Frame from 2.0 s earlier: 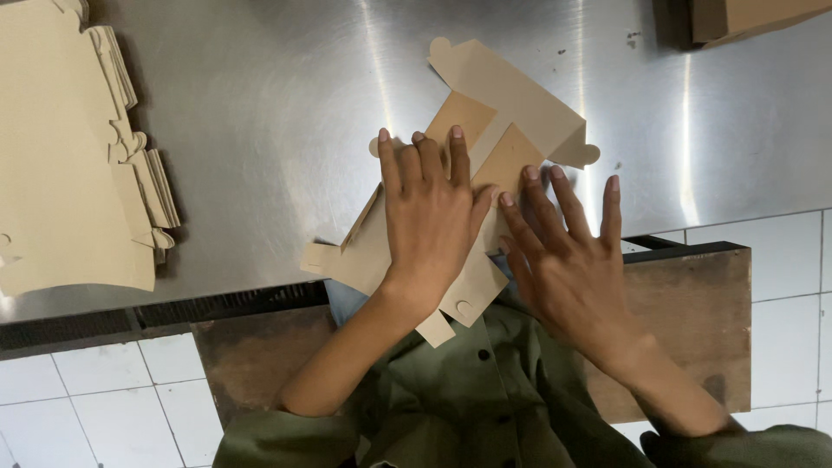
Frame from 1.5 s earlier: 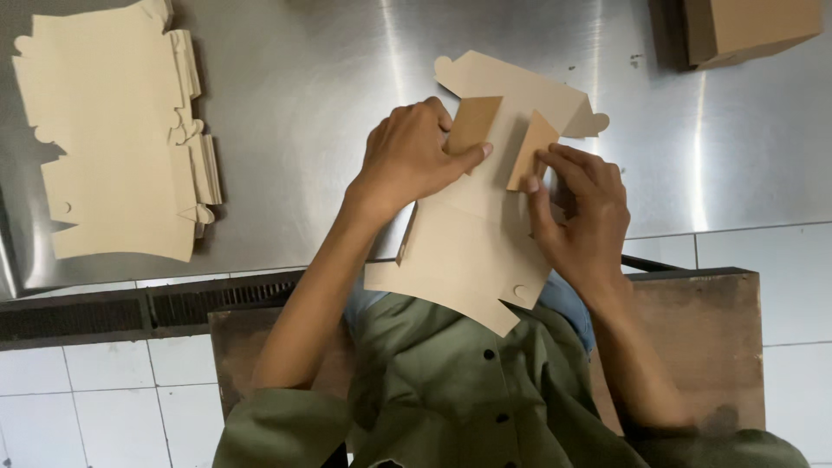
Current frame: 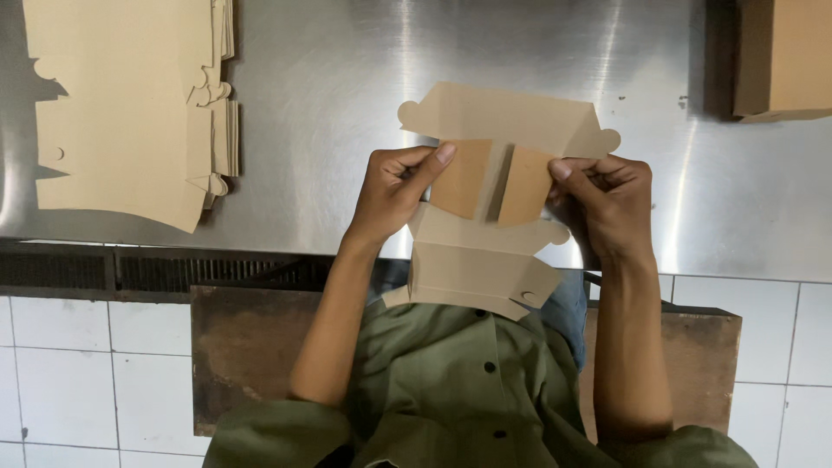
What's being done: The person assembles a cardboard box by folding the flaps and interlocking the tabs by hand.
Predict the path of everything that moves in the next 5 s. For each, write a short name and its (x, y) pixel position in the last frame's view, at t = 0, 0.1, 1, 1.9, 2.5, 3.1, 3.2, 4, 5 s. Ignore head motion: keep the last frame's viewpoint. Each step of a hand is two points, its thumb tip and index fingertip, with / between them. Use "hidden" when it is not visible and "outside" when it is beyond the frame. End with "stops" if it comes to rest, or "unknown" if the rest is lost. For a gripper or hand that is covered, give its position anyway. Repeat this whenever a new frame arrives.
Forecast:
die-cut brown cardboard box blank: (494, 198) (494, 199) (479, 245) (481, 229) (497, 230) (493, 228) (489, 222) (482, 214) (480, 212)
left hand: (438, 157)/(451, 174) (454, 170)/(459, 163) (498, 219)/(522, 209) (404, 216)/(433, 205) (461, 194)/(469, 182) (447, 194)/(463, 205) (433, 189)/(455, 208) (427, 169)/(434, 170) (428, 185)/(434, 180)
right hand: (550, 167)/(554, 173) (562, 156)/(561, 163) (541, 220)/(572, 179) (533, 183)/(546, 158) (595, 165)/(624, 146) (559, 200)/(568, 184) (563, 196)/(555, 193) (541, 158)/(543, 165) (538, 163)/(540, 182)

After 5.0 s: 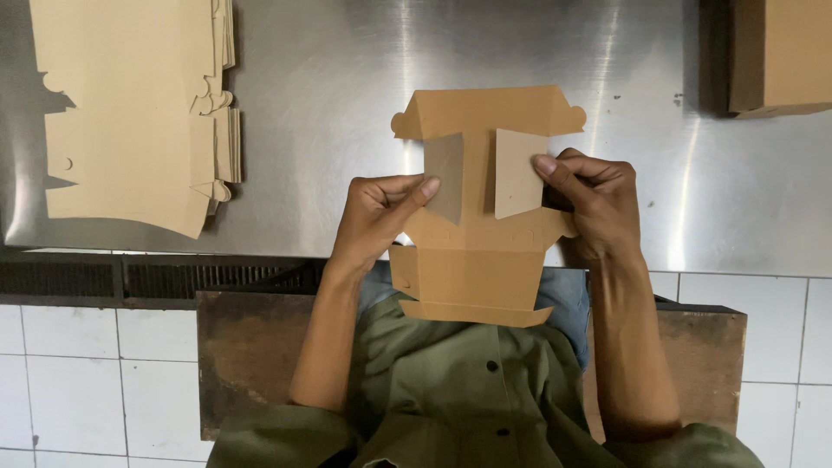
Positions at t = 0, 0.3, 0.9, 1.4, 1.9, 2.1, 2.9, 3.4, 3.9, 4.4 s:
die-cut brown cardboard box blank: (478, 211) (480, 205) (478, 192) (473, 199) (460, 165) (226, 128) (512, 199) (487, 247) (511, 228) (525, 229)
left hand: (427, 185)/(433, 180) (416, 183)/(424, 180) (419, 189)/(424, 188) (424, 194)/(426, 200) (385, 165)/(380, 159) (204, 175)/(211, 222) (543, 230)/(545, 198) (475, 185)/(486, 131) (485, 149)/(501, 124) (478, 170)/(504, 157)
right hand: (534, 161)/(537, 180) (536, 176)/(534, 184) (534, 179)/(533, 186) (507, 192)/(528, 170) (588, 163)/(573, 132) (626, 163)/(610, 128) (617, 142)/(601, 118) (540, 180)/(528, 172) (573, 144)/(579, 114) (562, 141)/(546, 137)

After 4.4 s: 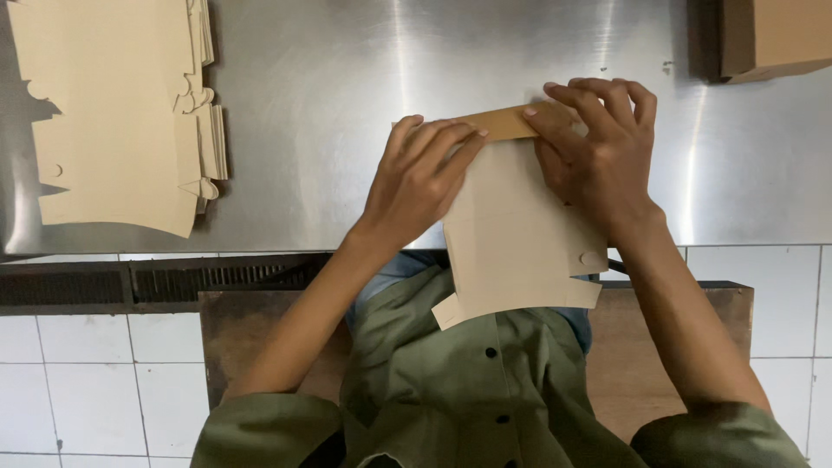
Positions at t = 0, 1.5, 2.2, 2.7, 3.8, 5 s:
die-cut brown cardboard box blank: (510, 208) (495, 187) (496, 190) (493, 181) (493, 173) (497, 182)
left hand: (459, 150)/(483, 134) (486, 156)/(485, 103) (479, 144)/(480, 91) (471, 133)/(478, 83) (469, 126)/(481, 85) (427, 123)/(375, 86)
right hand: (544, 114)/(525, 111) (488, 151)/(493, 99) (497, 142)/(493, 83) (498, 141)/(495, 75) (494, 123)/(488, 74) (541, 87)/(552, 63)

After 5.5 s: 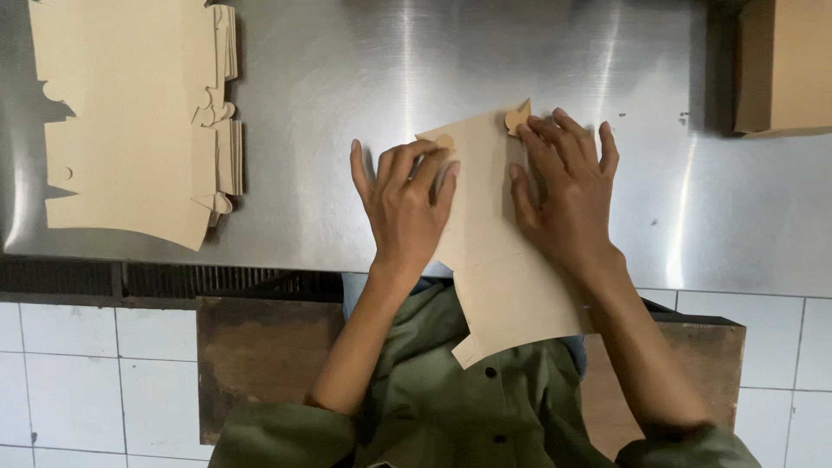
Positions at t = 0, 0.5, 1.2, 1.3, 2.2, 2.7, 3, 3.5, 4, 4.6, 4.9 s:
die-cut brown cardboard box blank: (491, 234) (480, 232) (476, 218) (476, 217) (480, 230) (482, 237) (484, 237) (486, 230) (512, 218) (666, 318) (582, 233)
left hand: (458, 167)/(447, 157) (463, 184)/(454, 145) (445, 196)/(437, 126) (454, 192)/(437, 125) (467, 201)/(438, 131) (470, 202)/(439, 131) (476, 204)/(440, 130) (428, 137)/(429, 132) (440, 156)/(399, 88) (531, 358)/(556, 320) (471, 239)/(478, 206)
right hand: (516, 167)/(521, 131) (509, 185)/(512, 151) (513, 185)/(519, 129) (500, 192)/(520, 126) (498, 207)/(526, 134) (531, 189)/(524, 134) (503, 194)/(528, 130) (555, 134)/(556, 116) (634, 134)/(641, 120) (674, 462)/(655, 367) (687, 195)/(796, 87)

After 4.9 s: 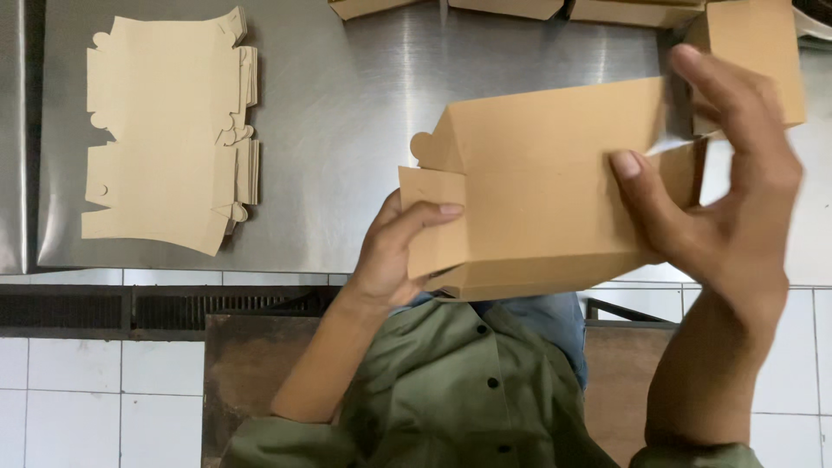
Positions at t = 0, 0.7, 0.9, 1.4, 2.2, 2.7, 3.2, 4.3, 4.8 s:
die-cut brown cardboard box blank: (546, 195) (461, 167) (466, 167) (467, 183) (484, 204) (479, 209) (480, 215) (461, 209) (458, 203)
left hand: (454, 211)/(460, 188) (418, 85)/(411, 74) (432, 96)/(414, 69) (406, 66)/(425, 98) (454, 153)/(453, 121) (425, 113)/(448, 111) (459, 145)/(456, 148) (453, 138)/(434, 143) (447, 124)/(433, 136)
right hand: (622, 151)/(685, 54) (518, 94)/(522, 73) (521, 90)/(524, 79) (512, 95)/(510, 95) (494, 109)/(484, 120) (473, 145)/(483, 149) (477, 145)/(476, 149) (485, 143)/(508, 147) (491, 130)/(505, 133)

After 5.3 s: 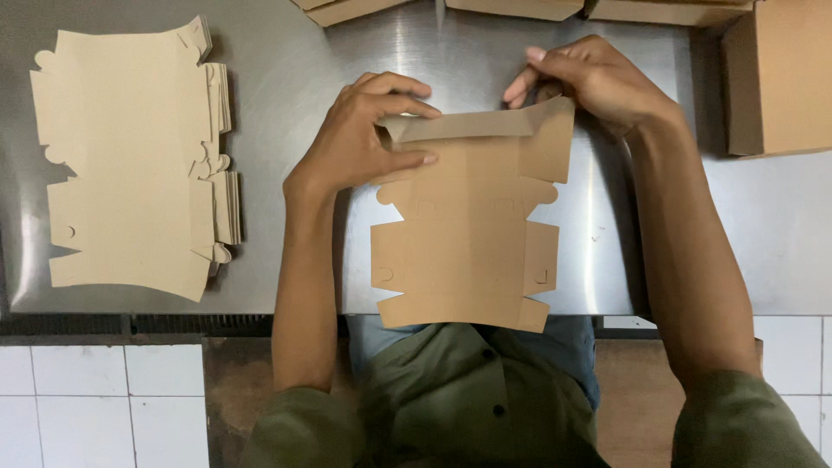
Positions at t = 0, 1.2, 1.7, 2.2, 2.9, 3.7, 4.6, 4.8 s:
die-cut brown cardboard box blank: (468, 214) (466, 189) (456, 178) (447, 172) (448, 168) (459, 183) (449, 182) (450, 174)
left hand: (432, 161)/(436, 121) (401, 97)/(381, 81) (394, 66)/(381, 73) (377, 75)/(380, 46) (373, 59)/(377, 47) (355, 81)/(379, 57) (399, 62)/(402, 69) (371, 68)/(412, 49)
right hand: (522, 50)/(507, 98) (525, 60)/(533, 59) (521, 70)/(530, 67) (514, 59)/(526, 62) (511, 46)/(503, 37) (514, 60)/(522, 63) (499, 54)/(516, 74) (508, 45)/(518, 62)

